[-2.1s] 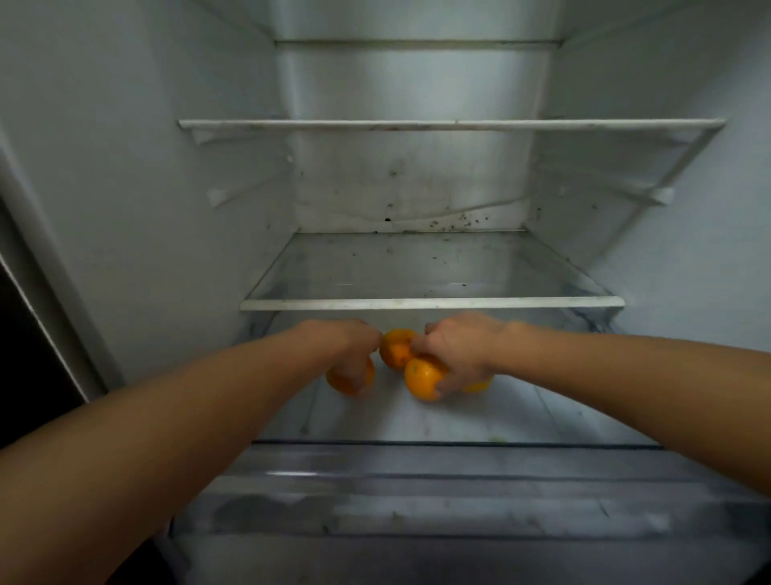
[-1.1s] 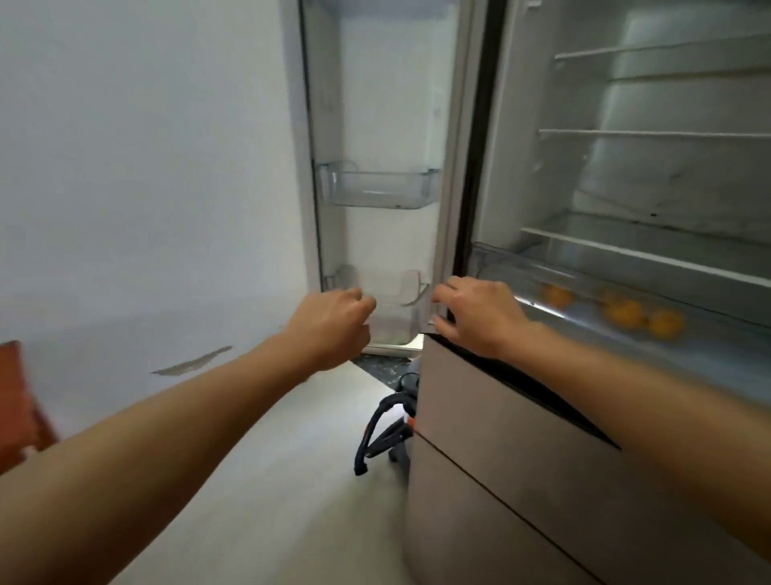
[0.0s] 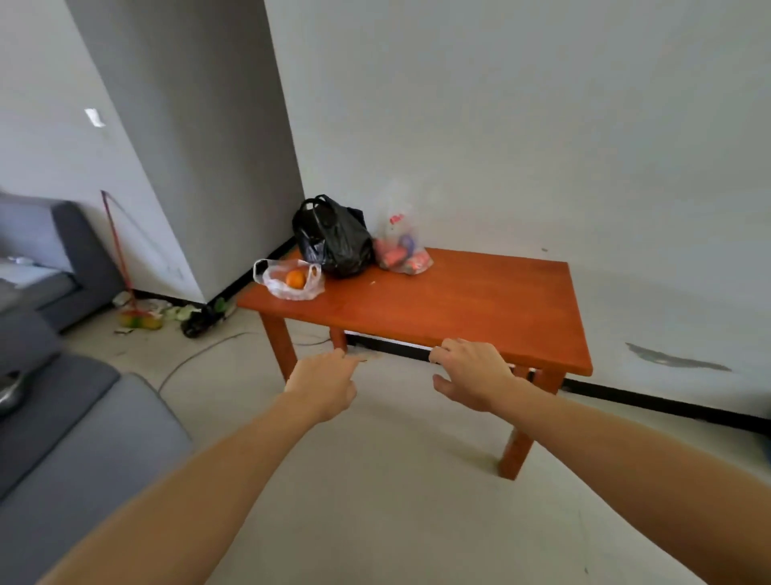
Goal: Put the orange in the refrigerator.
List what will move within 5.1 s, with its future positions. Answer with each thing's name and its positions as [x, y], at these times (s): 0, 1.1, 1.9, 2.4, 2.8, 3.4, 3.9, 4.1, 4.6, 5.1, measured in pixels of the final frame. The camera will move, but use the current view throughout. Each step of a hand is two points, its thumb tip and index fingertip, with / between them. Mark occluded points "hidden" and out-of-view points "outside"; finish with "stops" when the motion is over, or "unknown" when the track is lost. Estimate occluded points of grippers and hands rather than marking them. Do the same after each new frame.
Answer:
bright orange: [295, 279] [295, 279] [295, 274] [298, 285] [300, 286] [307, 252] [349, 273] [385, 300] [544, 418] outside
dark blemished orange: hidden [284, 246] [299, 265] [307, 275] [312, 275] [334, 254] [353, 282] [381, 313] [508, 468] outside
small translucent plastic bag: [290, 280] [290, 280] [311, 306] [308, 327] [308, 327] [308, 327] [308, 327] hidden hidden hidden
left hand: [353, 375]/[351, 368] [254, 273]/[257, 275] [287, 275]/[295, 269] [291, 290]/[304, 275] [294, 290]/[307, 279] [303, 260]/[314, 248] [343, 285]/[366, 269] [374, 313]/[403, 297] [521, 427]/[579, 428] outside
right hand: [427, 369]/[429, 354] [284, 264]/[286, 263] [308, 281]/[309, 269] [311, 287]/[317, 273] [303, 284]/[324, 282] [329, 260]/[345, 264] [352, 301]/[381, 285] [384, 338]/[416, 319] [502, 500]/[573, 514] unknown

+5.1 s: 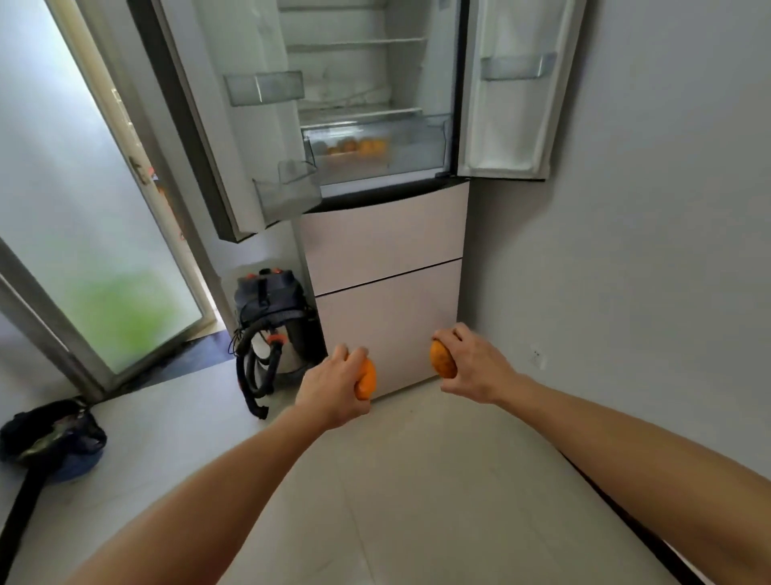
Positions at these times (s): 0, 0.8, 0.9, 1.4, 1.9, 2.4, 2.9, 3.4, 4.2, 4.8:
bright orange: [364, 379] [369, 149] [369, 123] [371, 97] [361, 122] [359, 129] [388, 96] stops
dark blemished orange: [443, 357] [418, 149] [416, 126] [392, 95] [386, 134] [385, 133] [401, 108] stops
clear refrigerator drawer: [377, 151] [377, 151] [377, 151] [377, 151] [377, 151] [377, 151] [383, 149] [378, 143] [363, 139] [379, 130]
left hand: [371, 404]/[365, 354] [377, 176]/[370, 145] [375, 147]/[368, 116] [369, 123]/[363, 99] [356, 152]/[350, 145] [357, 149]/[347, 145] [362, 117]/[351, 136] [354, 114]/[345, 133] [341, 115]/[333, 124] [351, 156]/[344, 157]
right hand: [438, 387]/[432, 339] [415, 177]/[417, 147] [413, 151]/[416, 121] [390, 119]/[384, 101] [379, 156]/[377, 150] [378, 148]/[373, 139] [380, 116]/[392, 128] [383, 109]/[391, 121] [376, 111]/[376, 112] [375, 139]/[373, 136]

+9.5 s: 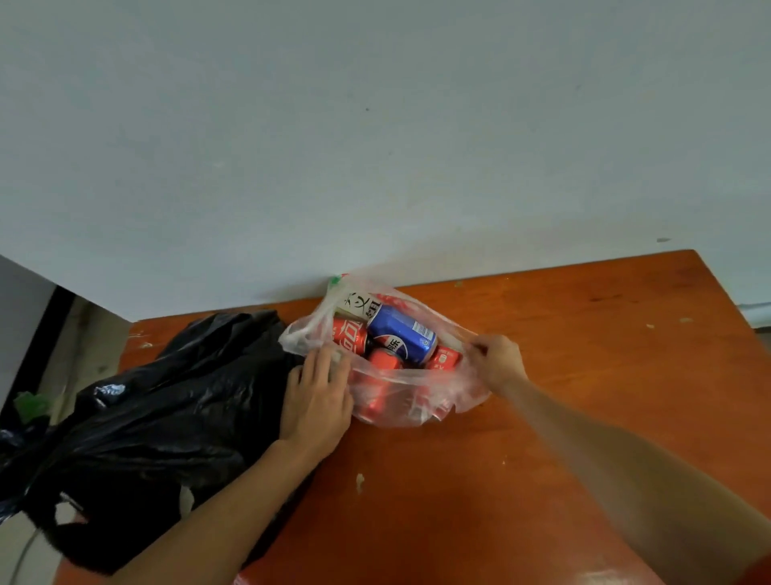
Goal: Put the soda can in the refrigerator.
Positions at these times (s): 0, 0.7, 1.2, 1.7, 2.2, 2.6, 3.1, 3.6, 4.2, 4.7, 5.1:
blue Pepsi can: [401, 334] [413, 343] [415, 347] [381, 393] [423, 411] outside hidden hidden hidden hidden hidden
red Coca-Cola can: [438, 374] [440, 379] [439, 385] [439, 394] [573, 414] outside hidden hidden hidden hidden hidden
left hand: [344, 391]/[338, 359] [391, 342]/[416, 303] [393, 362]/[399, 331] [385, 412]/[372, 358] [452, 416]/[434, 349] outside unknown
right hand: [466, 349]/[461, 356] [428, 369]/[425, 323] [451, 415]/[433, 344] [441, 418]/[440, 381] [563, 439]/[604, 380] outside unknown

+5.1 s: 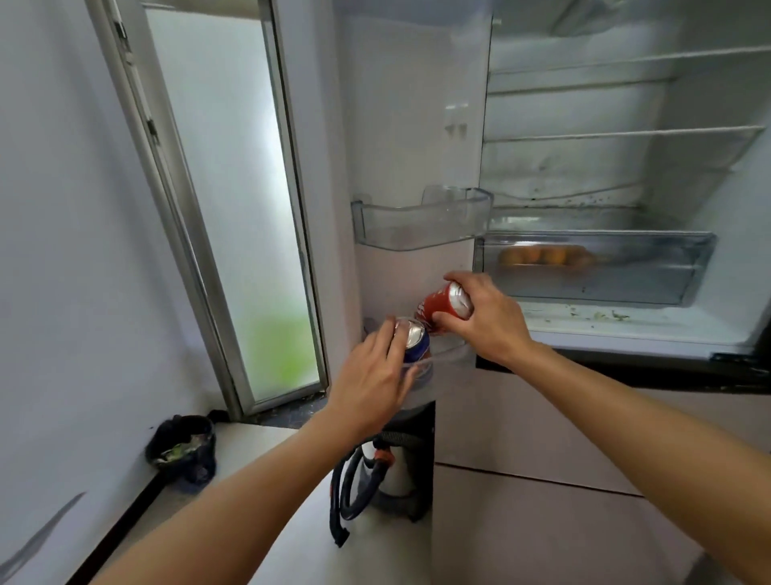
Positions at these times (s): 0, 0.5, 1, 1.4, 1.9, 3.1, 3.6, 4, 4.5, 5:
red Coca-Cola can: [443, 306] [446, 332] [451, 337] stops
left hand: [419, 363]/[403, 322] [411, 369]/[399, 327] [360, 431]/[358, 417] outside unknown
right hand: [434, 314]/[447, 274] [438, 329]/[439, 300] [427, 363]/[422, 353] outside unknown

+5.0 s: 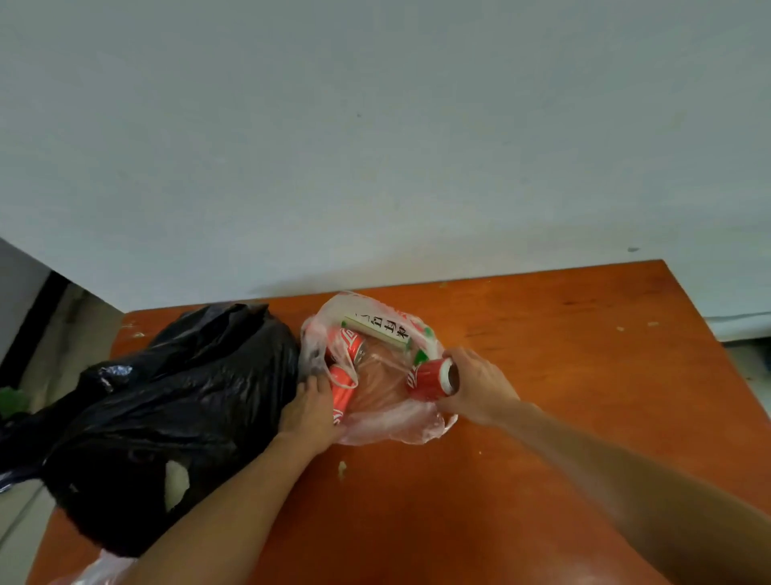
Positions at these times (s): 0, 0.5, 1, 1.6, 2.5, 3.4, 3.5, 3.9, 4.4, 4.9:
red Coca-Cola can: [434, 379] [425, 380] [437, 398] outside hidden hidden hidden hidden hidden hidden
red Coca-Cola can: [341, 388] [360, 408] [382, 389] [594, 399] hidden hidden hidden hidden hidden hidden
left hand: [350, 424]/[319, 366] [355, 438]/[349, 383] [385, 435]/[364, 356] [633, 505]/[630, 399] unknown
right hand: [436, 406]/[443, 356] [410, 394]/[432, 353] [424, 421]/[446, 375] outside unknown

